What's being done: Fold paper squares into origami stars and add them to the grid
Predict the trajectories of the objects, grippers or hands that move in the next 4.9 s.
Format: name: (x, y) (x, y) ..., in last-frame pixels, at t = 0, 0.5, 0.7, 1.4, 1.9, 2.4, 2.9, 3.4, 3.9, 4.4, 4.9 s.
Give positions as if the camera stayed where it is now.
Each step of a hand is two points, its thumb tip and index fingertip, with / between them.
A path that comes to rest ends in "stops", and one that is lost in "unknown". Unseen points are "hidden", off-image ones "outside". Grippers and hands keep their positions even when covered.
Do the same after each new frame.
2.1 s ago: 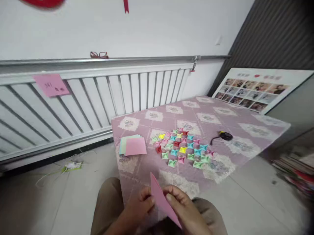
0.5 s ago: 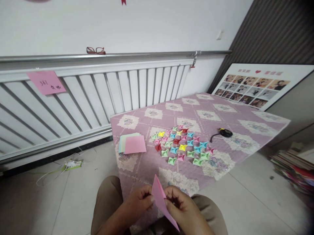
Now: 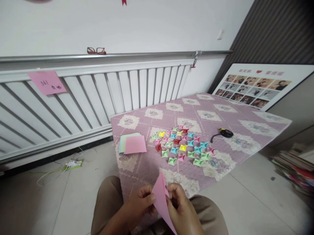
pink folded origami paper: (162, 201) (158, 206) (158, 207) (157, 223) (161, 216) (162, 215) (163, 219) (161, 221) (160, 220) (160, 212) (159, 208)
left hand: (155, 195)/(156, 200) (153, 197)/(157, 195) (153, 201)/(158, 200) (162, 213)/(169, 195) (161, 216)/(170, 201) (161, 213)/(163, 217) (151, 220)/(157, 230) outside (156, 234)/outside (155, 226)/(155, 225) (159, 232)/(161, 224)
right hand: (164, 196)/(165, 195) (164, 210)/(157, 214) (162, 217)/(151, 213) (156, 220)/(152, 224) (160, 224)/(158, 227) (163, 226)/(162, 230) (165, 226)/(170, 231) (166, 212)/(168, 216) (166, 210)/(168, 215) (165, 209)/(169, 213) (163, 215)/(161, 217)

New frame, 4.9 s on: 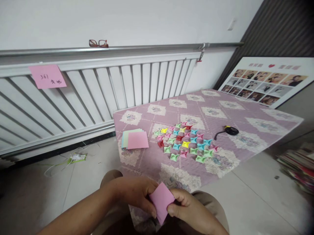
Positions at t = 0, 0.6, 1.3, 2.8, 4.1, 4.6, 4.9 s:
pink folded origami paper: (162, 202) (166, 184) (163, 186) (165, 195) (165, 194) (164, 197) (164, 197)
left hand: (162, 224)/(163, 217) (154, 184)/(150, 163) (164, 196)/(164, 202) (168, 204)/(165, 212) (163, 198)/(160, 210) (159, 187)/(156, 191) unknown
right hand: (166, 208)/(164, 210) (167, 190)/(165, 191) (167, 195)/(167, 197) (169, 185)/(170, 192) (170, 180)/(170, 191) (168, 182)/(169, 192) (168, 182)/(168, 192)

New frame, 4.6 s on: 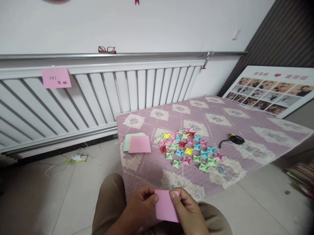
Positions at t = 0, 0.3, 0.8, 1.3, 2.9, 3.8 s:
pink folded origami paper: (166, 206) (166, 206) (165, 206) (164, 207) (156, 189) (156, 190)
right hand: (171, 191)/(171, 202) (171, 191)/(170, 201) (170, 191)/(169, 201) (168, 191)/(168, 202) (164, 196)/(163, 203) (163, 195)/(166, 206)

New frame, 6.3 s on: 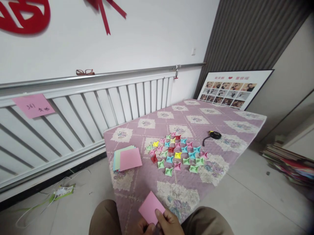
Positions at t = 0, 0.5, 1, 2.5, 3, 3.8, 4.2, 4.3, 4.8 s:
pink folded origami paper: (151, 208) (152, 207) (155, 205) (155, 202) stops

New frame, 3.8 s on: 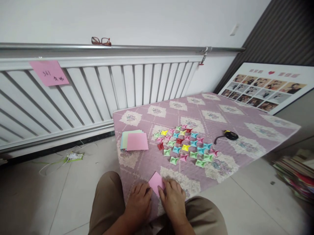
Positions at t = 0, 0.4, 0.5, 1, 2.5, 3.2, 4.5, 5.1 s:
left hand: (149, 199)/(153, 190) (150, 201)/(156, 190) (150, 201)/(156, 190) (151, 202)/(158, 190) (151, 180)/(151, 182) (150, 183)/(152, 185) (151, 187)/(152, 188) (152, 187)/(155, 185)
right hand: (161, 186)/(162, 181) (162, 186)/(163, 181) (163, 185)/(164, 180) (157, 177)/(156, 170) (160, 180)/(160, 180) (164, 182)/(163, 183) (164, 186)/(162, 187) (167, 189)/(162, 187)

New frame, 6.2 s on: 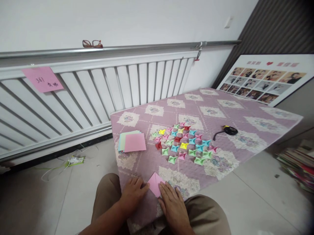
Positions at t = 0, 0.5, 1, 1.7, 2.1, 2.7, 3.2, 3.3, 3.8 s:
pink folded origami paper: (156, 184) (155, 184) (155, 184) (156, 186) (157, 182) (154, 178) stops
left hand: (143, 190)/(149, 184) (143, 190)/(146, 184) (142, 190)/(146, 184) (142, 189)/(145, 187) (159, 200)/(162, 190) (154, 192)/(160, 188) stops
right hand: (160, 197)/(157, 186) (161, 197)/(158, 185) (161, 197)/(162, 185) (162, 196)/(162, 185) (164, 196)/(162, 185) (161, 176)/(157, 171) (160, 173)/(158, 171) (160, 173)/(158, 172) (159, 173)/(159, 176)

